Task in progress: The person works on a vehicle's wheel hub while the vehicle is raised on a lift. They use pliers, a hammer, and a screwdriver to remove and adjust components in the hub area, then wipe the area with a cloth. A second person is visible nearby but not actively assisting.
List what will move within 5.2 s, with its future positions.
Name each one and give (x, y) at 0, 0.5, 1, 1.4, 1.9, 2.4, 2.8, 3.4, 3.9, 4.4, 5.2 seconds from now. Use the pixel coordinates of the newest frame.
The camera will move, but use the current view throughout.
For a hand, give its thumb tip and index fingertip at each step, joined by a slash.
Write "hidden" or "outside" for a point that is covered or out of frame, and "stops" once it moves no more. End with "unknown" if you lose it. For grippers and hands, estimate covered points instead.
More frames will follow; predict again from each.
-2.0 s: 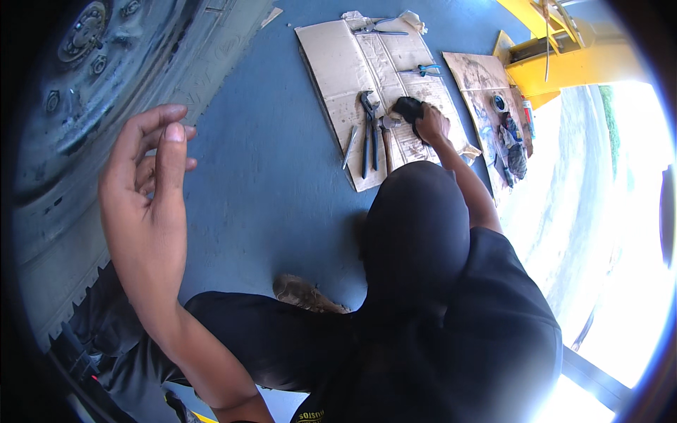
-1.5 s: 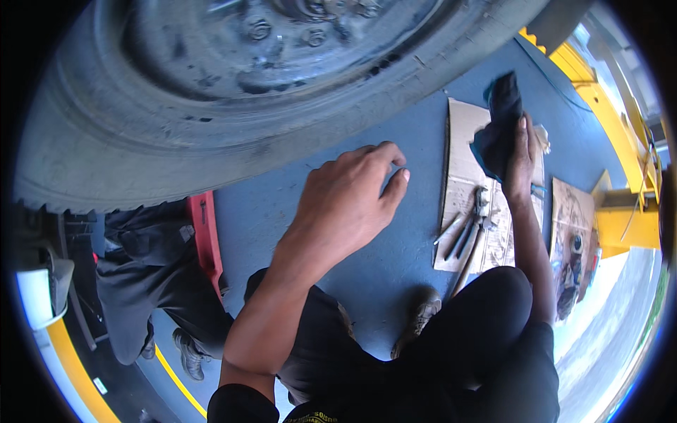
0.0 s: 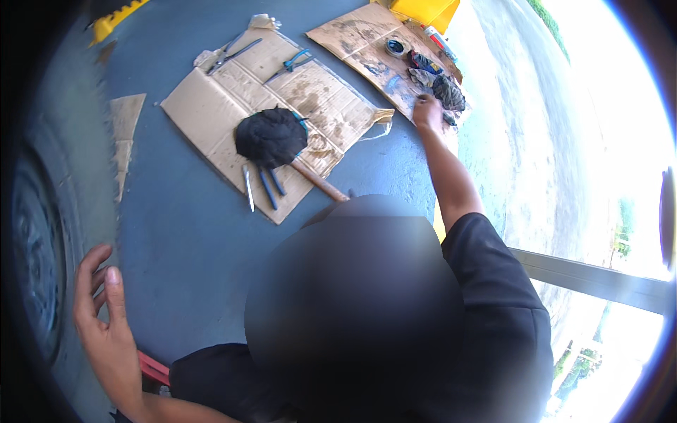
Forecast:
dark gray greasy rag: (449, 93) (445, 89) (427, 63) (86, 195) (45, 268) (70, 271) (49, 253) (167, 138) (465, 110) (455, 92) (455, 92)
blue-handled screwdriver: (447, 117) (447, 117) (447, 117) (447, 117) (447, 117) (447, 117) (447, 117) (447, 117) (447, 117) (433, 112) (147, 128)
left hand: (108, 267)/(105, 252) (195, 220)/(187, 202) (186, 279)/(172, 243) (192, 339)/(174, 317) (177, 371)/(159, 350) (171, 362)/(159, 344) (172, 363)/(160, 341) (160, 358)/(142, 322) (223, 232)/(219, 191) (232, 183)/(227, 154) unknown
right hand: (419, 100)/(418, 97) (446, 95)/(452, 89) (407, 63)/(410, 42) (94, 122)/(95, 109) unknown

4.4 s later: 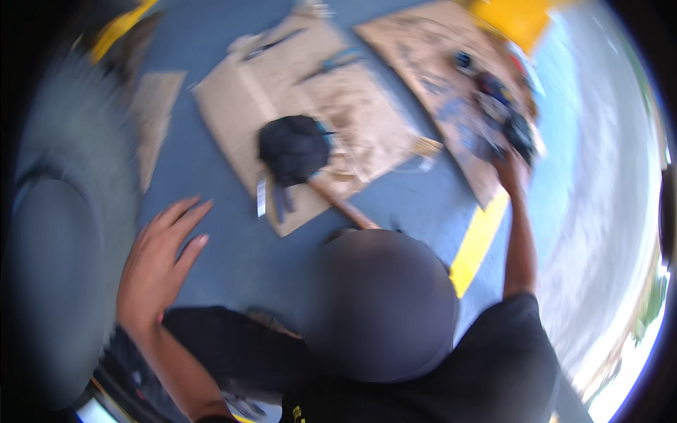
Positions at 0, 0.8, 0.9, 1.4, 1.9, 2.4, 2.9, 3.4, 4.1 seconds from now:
blue-handled screwdriver: (500, 154) (152, 139) (177, 123) (495, 148) hidden hidden hidden hidden hidden
dark-handled slip-joint pliers: (270, 45) (270, 45) (270, 45) (270, 45) (310, 13) (195, 110) (82, 210) (72, 214) (73, 205)
left hand: (196, 238)/(201, 202) (61, 279)/(53, 268) (61, 279)/(53, 268) (170, 238)/(172, 216) (176, 293)/(172, 252) (170, 215)/(167, 206) (86, 226)/(86, 213) (79, 219)/(79, 214) (78, 217)/(78, 211)
right hand: (506, 160)/(509, 153) (174, 139)/(164, 123) (197, 126)/(192, 109) (496, 142)/(506, 127) (325, 14)/(308, 7) (230, 81)/(207, 75) (107, 213)/(106, 204) (95, 228)/(89, 215) (102, 214)/(96, 201)

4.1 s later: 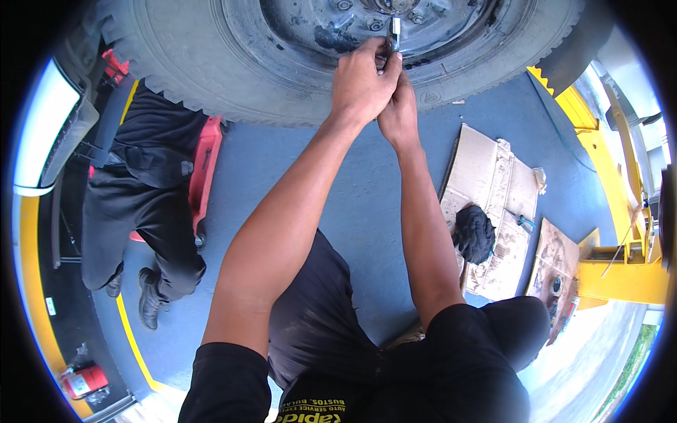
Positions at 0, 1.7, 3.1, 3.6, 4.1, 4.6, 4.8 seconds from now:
round black and teal cloth: (473, 234) (473, 234) (473, 234) (473, 234) (468, 231) (511, 246) (511, 246)
dark-handled slip-joint pliers: (394, 42) (393, 48) (395, 4) (506, 147) (523, 252) (523, 252) hidden
left hand: (397, 57)/(386, 49) (409, 57)/(399, 51) (417, 7)/(463, 16) (438, 130)/(429, 109) (421, 184)/(416, 162) (428, 187)/(429, 164) (440, 196)/(429, 180)
right hand: (376, 81)/(380, 66) (385, 88)/(391, 84) (441, 34)/(451, 51) (506, 171)/(504, 163) (465, 248)/(485, 230) (473, 260)/(479, 261) (475, 263)/(480, 263)

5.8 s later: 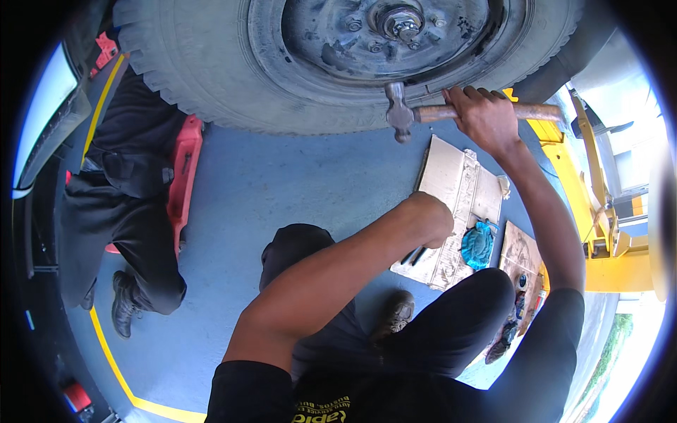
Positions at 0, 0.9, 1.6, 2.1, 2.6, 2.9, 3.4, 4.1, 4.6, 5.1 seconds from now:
ball-peen hammer with wooden handle: (457, 112) (462, 100) (461, 77) (451, 108) (448, 82) (447, 86) (451, 236) (447, 258) stops
metal hub grease cap: (521, 280) (521, 280) (521, 280) (521, 280) (521, 280) (521, 280) (521, 280) (522, 281) (518, 258) (519, 167)
left hand: (433, 245)/(423, 233) (419, 238)/(416, 234) (420, 238)/(417, 237) (419, 242)/(417, 240) (423, 241)/(423, 238) (419, 242)/(420, 237) (403, 216)/(406, 201) (399, 214)/(405, 200) (425, 214)/(433, 204) (494, 177)/(488, 146)
right hand: (451, 98)/(457, 94) (466, 95)/(462, 84) (462, 80)/(462, 75) (457, 109)/(454, 98) (454, 82)/(457, 73) (452, 82)/(455, 74) (442, 235)/(447, 240) (512, 280)/(518, 295) (506, 258)/(512, 264) (505, 181)/(486, 160)

